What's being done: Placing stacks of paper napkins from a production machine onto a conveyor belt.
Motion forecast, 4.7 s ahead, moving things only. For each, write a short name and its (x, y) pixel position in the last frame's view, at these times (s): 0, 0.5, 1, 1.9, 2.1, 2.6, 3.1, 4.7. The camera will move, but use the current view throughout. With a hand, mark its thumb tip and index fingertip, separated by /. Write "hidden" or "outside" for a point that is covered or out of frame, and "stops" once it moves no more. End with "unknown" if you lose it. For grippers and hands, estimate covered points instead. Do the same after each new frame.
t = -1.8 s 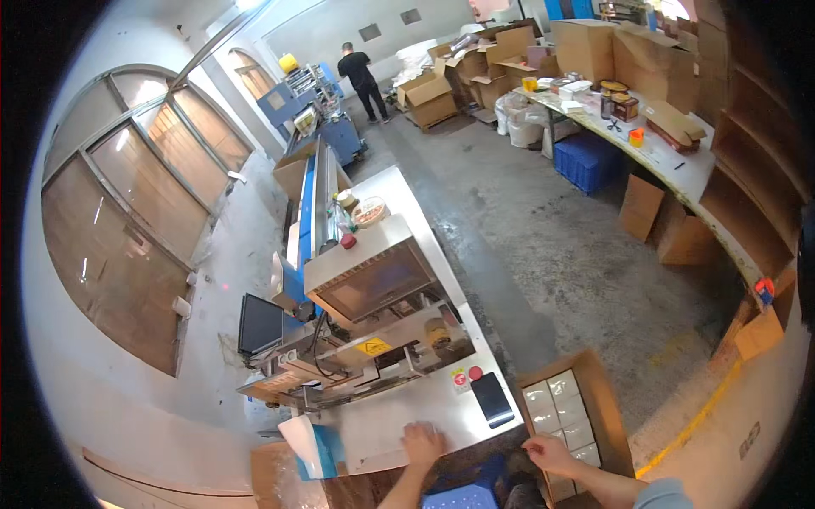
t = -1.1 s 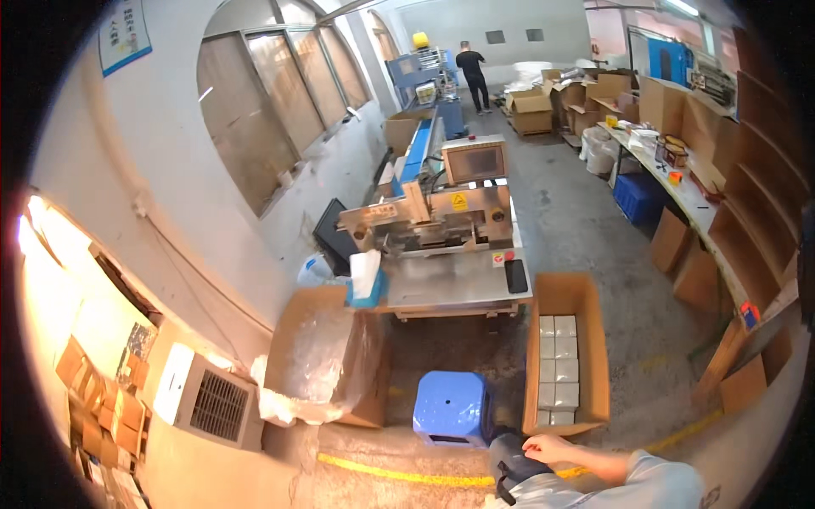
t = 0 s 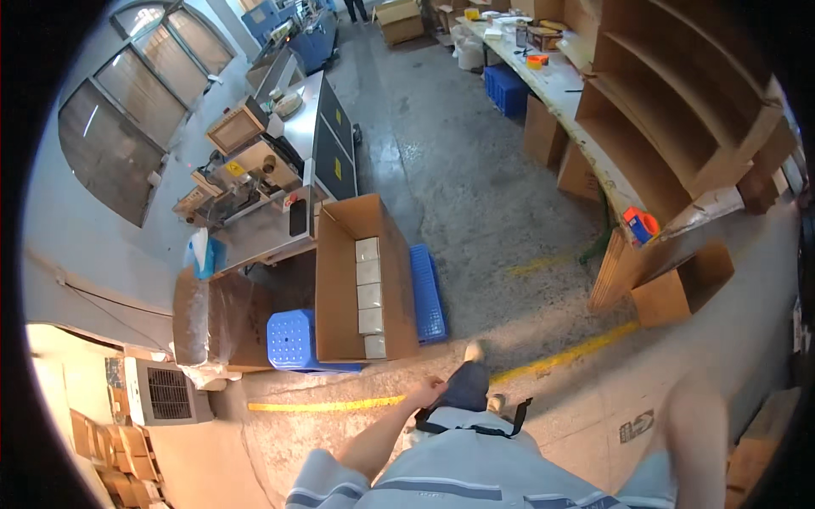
left hand: (448, 385)/(445, 384) (471, 267)/(467, 273) (478, 77)/(480, 86) (427, 16)/(431, 18) (422, 16)/(425, 15) (373, 18)/(372, 20) (340, 23)/(340, 25) (336, 38)/(333, 45)

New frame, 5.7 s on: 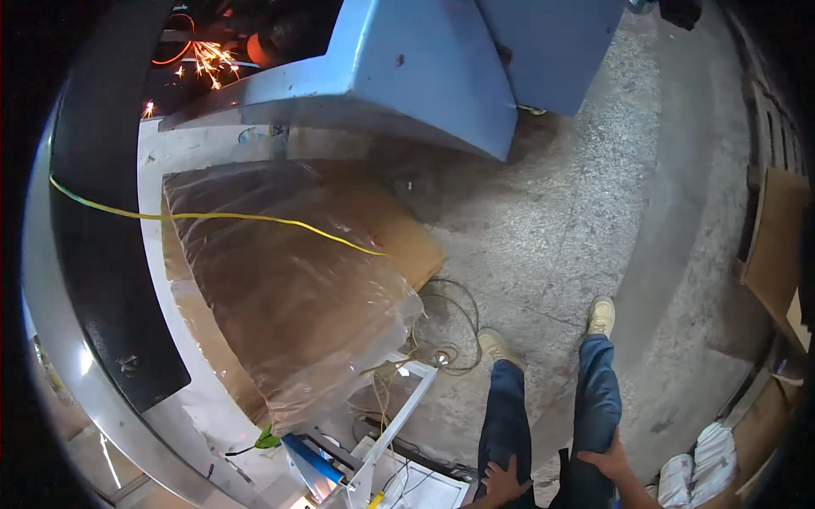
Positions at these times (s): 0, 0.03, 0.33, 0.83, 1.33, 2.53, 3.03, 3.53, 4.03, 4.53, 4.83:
yellow tape-wrapped cylindrical weight: (78, 361) (78, 361) (78, 361) (78, 361) (78, 361) (64, 350) hidden hidden hidden hidden hidden
small white napkin stack: hidden hidden hidden hidden hidden hidden hidden hidden (156, 406) (239, 497) (239, 497)
left hand: (535, 481)/(515, 454) (535, 481)/(515, 454) (534, 483)/(516, 455) (531, 474)/(525, 461) outside (146, 375)/(164, 359) unknown
right hand: (583, 456)/(618, 426) (582, 456)/(618, 426) (585, 455)/(618, 427) (588, 451)/(610, 429) outside (100, 399)/(65, 364) unknown

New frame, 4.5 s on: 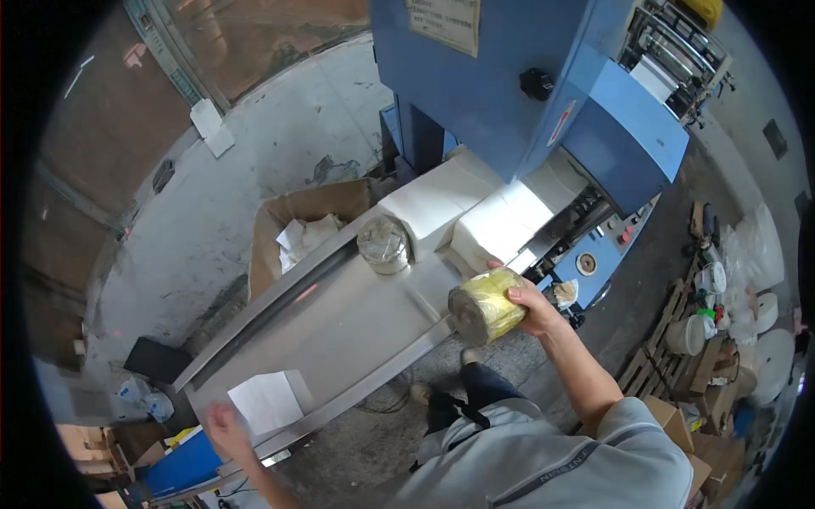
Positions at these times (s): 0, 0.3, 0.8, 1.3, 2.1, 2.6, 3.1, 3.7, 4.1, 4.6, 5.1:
yellow tape-wrapped cylindrical weight: (488, 307) (513, 313) (558, 301) (538, 307) (450, 274) (458, 265) (504, 258) (468, 278) (467, 254) (483, 246) (483, 246)
grayish tape-wrapped cylindrical weight: (385, 244) (385, 244) (385, 244) (385, 244) (385, 244) (385, 244) (385, 244) (385, 244) (385, 244) (366, 264) (377, 320)
white napkin stack: (488, 235) (488, 235) (491, 214) (437, 268) (299, 367) (259, 397) stops
white napkin stack with gold logo: (410, 214) (410, 214) (410, 214) (410, 214) (410, 214) (410, 214) (410, 214) (410, 214) (410, 214) (410, 214) (402, 228)
left hand: (236, 409)/(231, 402) (439, 296)/(430, 298) (495, 227)/(457, 224) (421, 295)/(410, 279) (372, 367)/(364, 365) (327, 387)/(319, 382) (464, 236)/(473, 247) (451, 219)/(463, 224) (312, 355)/(321, 349) (291, 326)/(295, 321) (408, 192)/(371, 197)
right hand: (514, 290)/(495, 265) (548, 293)/(506, 280) (584, 285)/(550, 274) (567, 291)/(531, 277) (455, 286)/(454, 237) (463, 283)/(459, 237) (504, 283)/(527, 230) (474, 303)/(483, 244) (469, 268)/(463, 226) (385, 282)/(350, 259) (380, 347)/(358, 309)

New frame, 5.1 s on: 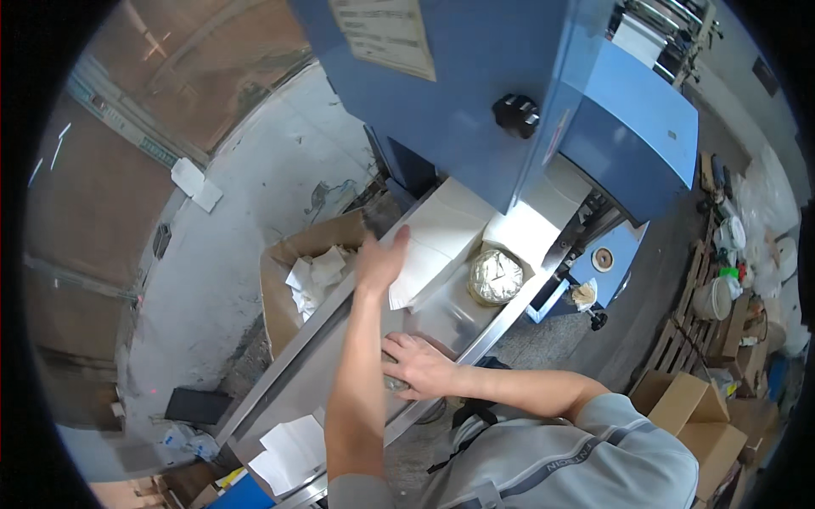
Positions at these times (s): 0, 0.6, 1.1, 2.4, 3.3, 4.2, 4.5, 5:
grayish tape-wrapped cylindrical weight: (399, 369) (401, 368) (407, 364) (407, 364) (389, 332) (439, 240) stops
white napkin stack with gold logo: (410, 268) (417, 264) (402, 276) (311, 392) stops
white napkin stack with gold logo: (444, 227) (444, 227) (444, 227) (453, 232) (377, 260) (395, 348) (372, 381) (405, 468)
left hand: (410, 229)/(373, 235) (420, 239)/(368, 240) (395, 257)/(364, 253) (451, 200)/(413, 212) (332, 269)/(337, 247) (370, 339)/(376, 330) (354, 360)/(371, 335) (385, 417)/(418, 391)
right hand: (406, 391)/(378, 361) (407, 393)/(382, 361) (420, 382)/(407, 354) (420, 339)/(422, 301) (405, 359)/(380, 324) (414, 304)/(408, 306) (386, 353)/(388, 320) (444, 415)/(442, 373)

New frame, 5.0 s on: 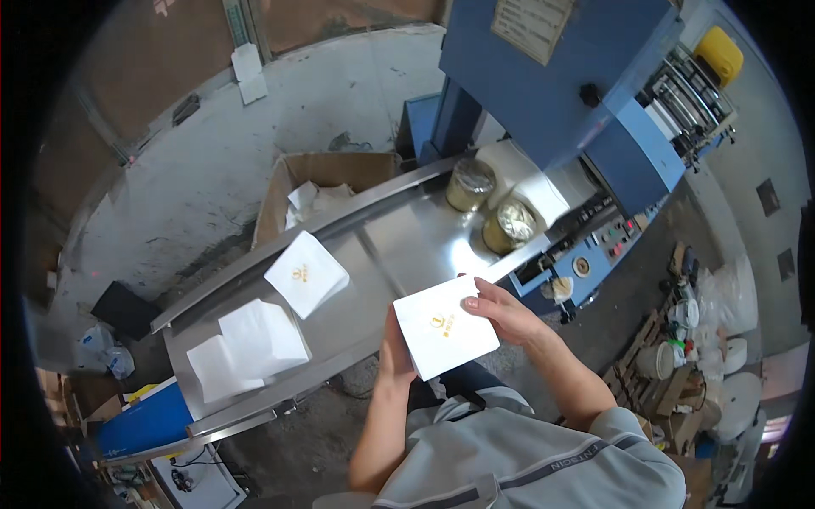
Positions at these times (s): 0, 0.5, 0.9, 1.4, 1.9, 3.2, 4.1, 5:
white napkin stack with gold logo: (446, 326) (472, 425) (450, 480) outside (137, 479) (107, 439) hidden hidden
left hand: (393, 309)/(430, 294) (447, 411)/(445, 391) (445, 480)/(426, 458) outside/(307, 497) outside (189, 491)/(197, 492) (165, 404)/(169, 394) (308, 277)/(296, 281)
right hand: (471, 300)/(459, 281) (480, 401)/(479, 357) (458, 445)/(453, 412) (319, 497)/(306, 462) (147, 443)/(149, 416) (134, 418)/(137, 418) (351, 302)/(377, 289) (327, 265)/(345, 255)

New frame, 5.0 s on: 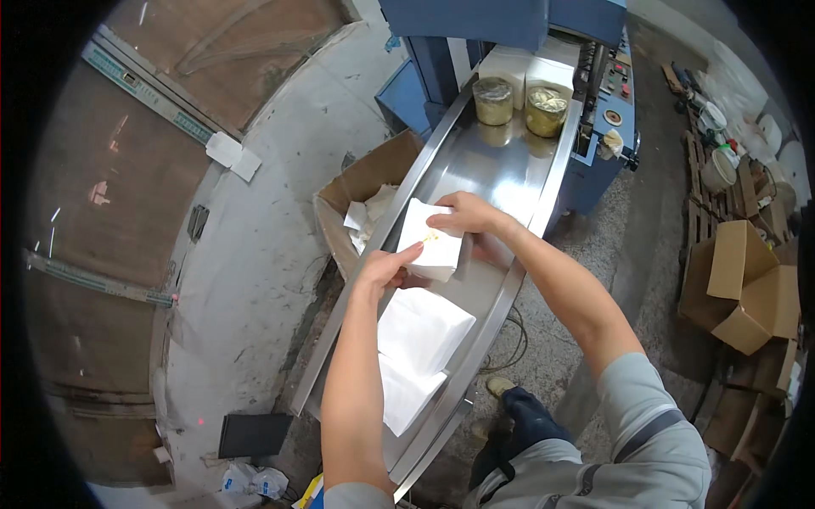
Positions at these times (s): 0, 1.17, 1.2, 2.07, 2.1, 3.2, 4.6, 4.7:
white napkin stack with gold logo: (430, 238) (463, 206) (466, 202) (460, 208) (460, 208) (510, 209) outside outside
left hand: (425, 247)/(412, 265) (419, 217)/(416, 227) (417, 218)/(420, 222) (490, 253)/(431, 224) (490, 253)/(431, 224) (475, 255)/(490, 219) outside outside
right hand: (435, 225)/(441, 212) (484, 174)/(475, 183) (487, 169)/(476, 178) (505, 229)/(461, 168) (505, 228)/(461, 167) (524, 159)/(500, 185) outside outside

